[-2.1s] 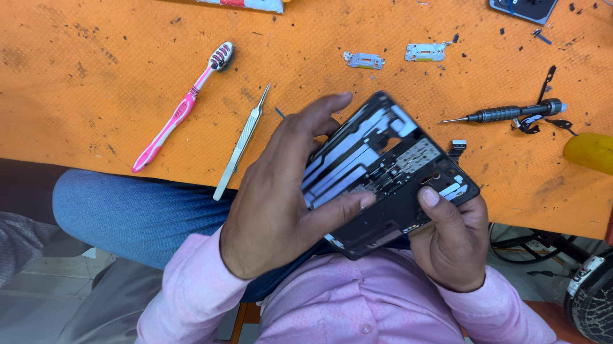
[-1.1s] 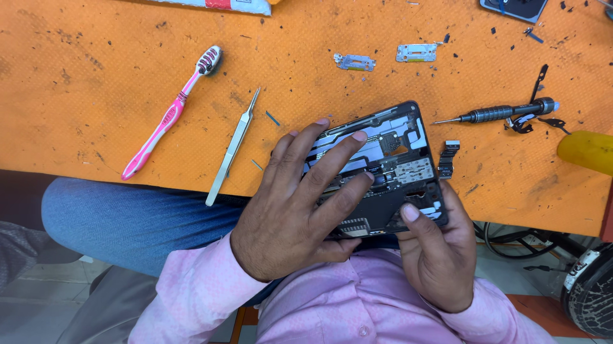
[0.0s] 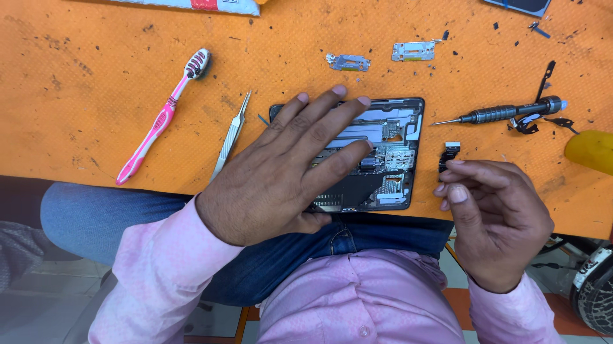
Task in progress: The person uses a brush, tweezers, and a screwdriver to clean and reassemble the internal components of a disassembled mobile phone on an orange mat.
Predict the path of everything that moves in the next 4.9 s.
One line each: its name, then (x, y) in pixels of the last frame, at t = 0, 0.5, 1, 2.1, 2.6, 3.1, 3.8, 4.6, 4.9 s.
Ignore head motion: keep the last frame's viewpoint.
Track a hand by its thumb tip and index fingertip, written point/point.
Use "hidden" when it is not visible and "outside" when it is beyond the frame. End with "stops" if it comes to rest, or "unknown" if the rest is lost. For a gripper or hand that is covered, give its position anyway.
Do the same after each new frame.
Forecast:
small silver metal bracket: (349, 63) (352, 63) (366, 93) (333, 80) hidden hidden (330, 75) stops
small silver metal bracket: (414, 52) (414, 52) (414, 52) (414, 52) (425, 52) (403, 98) (380, 149) (371, 150) (371, 151)
left hand: (323, 226)/(371, 144) (340, 78)/(345, 43) (345, 103)/(346, 96) (312, 80)/(322, 69) (402, 54)/(402, 47) unknown
right hand: (455, 180)/(463, 167) (486, 170)/(505, 179) (489, 166)/(493, 172) (482, 140)/(488, 118) (515, 152)/(514, 129) (508, 149)/(506, 138) (421, 163)/(423, 151) (400, 176)/(387, 149) (396, 178)/(386, 152)

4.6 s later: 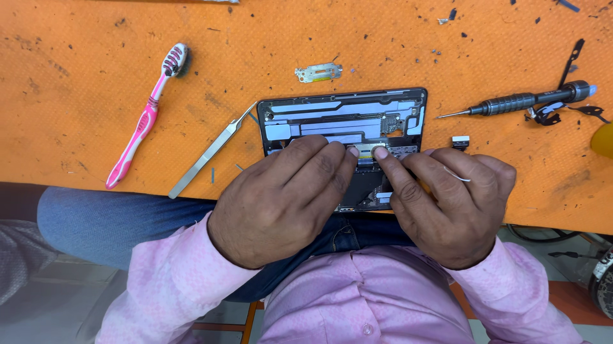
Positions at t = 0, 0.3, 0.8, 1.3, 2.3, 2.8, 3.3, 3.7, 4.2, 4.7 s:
steel tweezers: (213, 150) (213, 150) (213, 150) (213, 150) (189, 136) (166, 120) (170, 130) stops
dark precision screwdriver: (516, 102) (516, 102) (516, 102) (516, 102) (516, 102) (516, 102) (562, 101) (496, 62) outside outside
black and silver adhesive scraps: (553, 110) (553, 110) (553, 110) (553, 110) (553, 110) (553, 110) (553, 110) outside outside outside
left hand: (332, 192)/(350, 149) (336, 193)/(346, 154) (334, 184)/(346, 154) (186, 159)/(184, 136) (174, 160)/(153, 153) (154, 135)/(131, 121) (540, 89)/(549, 66) (547, 70)/outside (367, 38)/outside outside
right hand: (397, 180)/(382, 153) (394, 182)/(382, 156) (397, 180)/(374, 154) (398, 173)/(374, 151) (386, 180)/(367, 150) (387, 181)/(369, 152) (378, 188)/(383, 171) (382, 188)/(384, 163) (378, 186)/(370, 148) (380, 186)/(370, 148)

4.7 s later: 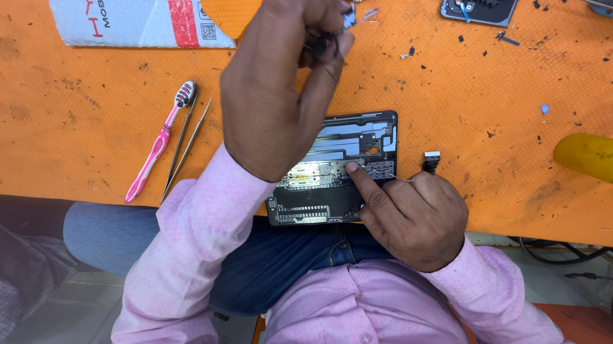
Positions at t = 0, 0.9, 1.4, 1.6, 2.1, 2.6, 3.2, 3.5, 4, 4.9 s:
dark precision screwdriver: (323, 45) (45, 60) (248, 36) (287, 66) (358, 86) (295, 142) (280, 169) (280, 169) (288, 180) (325, 195)
left hand: (332, 42)/(322, 19) (120, 53)/(46, 8) (274, 52)/outside (316, 85)/(261, 29) (375, 100)/(347, 52) (331, 148)/(271, 102) (310, 174)/(254, 142) (309, 174)/(254, 144) (316, 179)/(267, 156) (338, 212)/(367, 203)

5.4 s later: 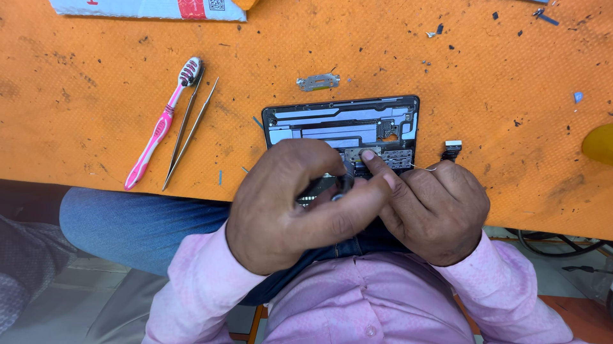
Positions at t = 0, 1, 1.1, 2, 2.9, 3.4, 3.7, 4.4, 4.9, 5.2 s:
dark precision screwdriver: (345, 182) (347, 176) (341, 165) (346, 180) (331, 141) (412, 70) (400, 75) (333, 149) stops
left hand: (361, 213)/(394, 200) (361, 209)/(387, 185) (362, 201)/(387, 180) (356, 202)/(391, 177) (348, 154)/(341, 115) (417, 87)/(416, 38) (416, 89)/(400, 38) (355, 164)/(312, 121) (354, 163)/(316, 120) (357, 165)/(324, 125)

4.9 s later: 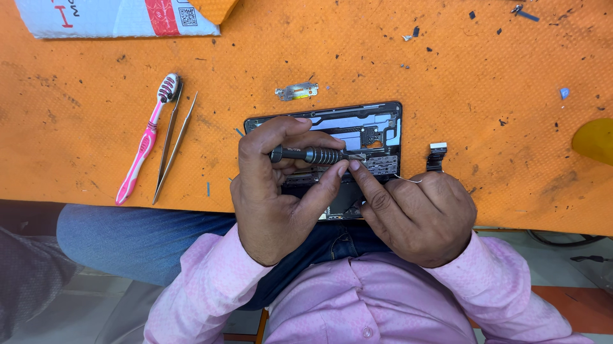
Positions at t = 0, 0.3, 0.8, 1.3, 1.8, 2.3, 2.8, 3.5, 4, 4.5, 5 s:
dark precision screwdriver: (317, 156) (318, 160) (396, 207) (397, 206) (397, 205) (382, 197) (385, 193) (288, 121) (230, 77) (226, 80) (226, 80)
left hand: (339, 169)/(295, 130) (342, 171)/(303, 135) (387, 215)/(432, 207) (393, 219)/(430, 176) (399, 220)/(441, 198) (386, 213)/(437, 184) (390, 213)/(443, 184) (331, 179)/(345, 160) (223, 97)/(219, 85) (356, 204)/(353, 156) (342, 190)/(355, 146)
right hand: (368, 198)/(355, 165) (368, 197)/(357, 165) (386, 194)/(392, 184) (377, 200)/(388, 192) (382, 196)/(390, 182) (374, 199)/(383, 188) (370, 198)/(384, 186) (378, 198)/(373, 181) (384, 177)/(366, 157) (537, 228)/(482, 242) (576, 175)/(576, 148)

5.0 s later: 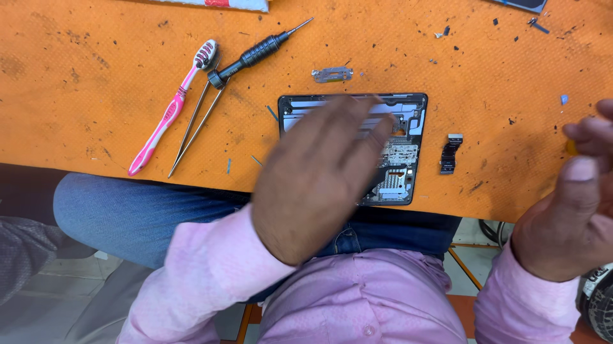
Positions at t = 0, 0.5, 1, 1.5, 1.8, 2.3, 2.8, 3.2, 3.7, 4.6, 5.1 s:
open foldable phone chassis: (351, 150) (351, 150) (367, 166) (403, 136) (400, 136) (404, 138) (406, 139) (408, 136) (413, 134) (389, 224) (393, 226)
small silver metal bracket: (372, 147) (372, 147) (382, 172) hidden hidden hidden hidden hidden hidden hidden hidden
left hand: (366, 165)/(386, 120) (352, 137)/(370, 87) (359, 171)/(367, 113) (364, 161)/(367, 112) (387, 163)/(360, 96) (390, 160)/(361, 94) (391, 161)/(356, 99) (388, 151)/(340, 87) (388, 145)/(335, 103) (343, 239)/(336, 227) (347, 246)/(346, 229)
right hand: (584, 157)/(579, 138) (504, 175)/(506, 166) (499, 191)/(520, 165) (422, 164)/(431, 142) (415, 161)/(422, 145) (416, 166)/(425, 155) (414, 167)/(424, 158) (415, 152)/(426, 143) (415, 144)/(429, 139) (405, 235)/(429, 218) (408, 245)/(426, 217)

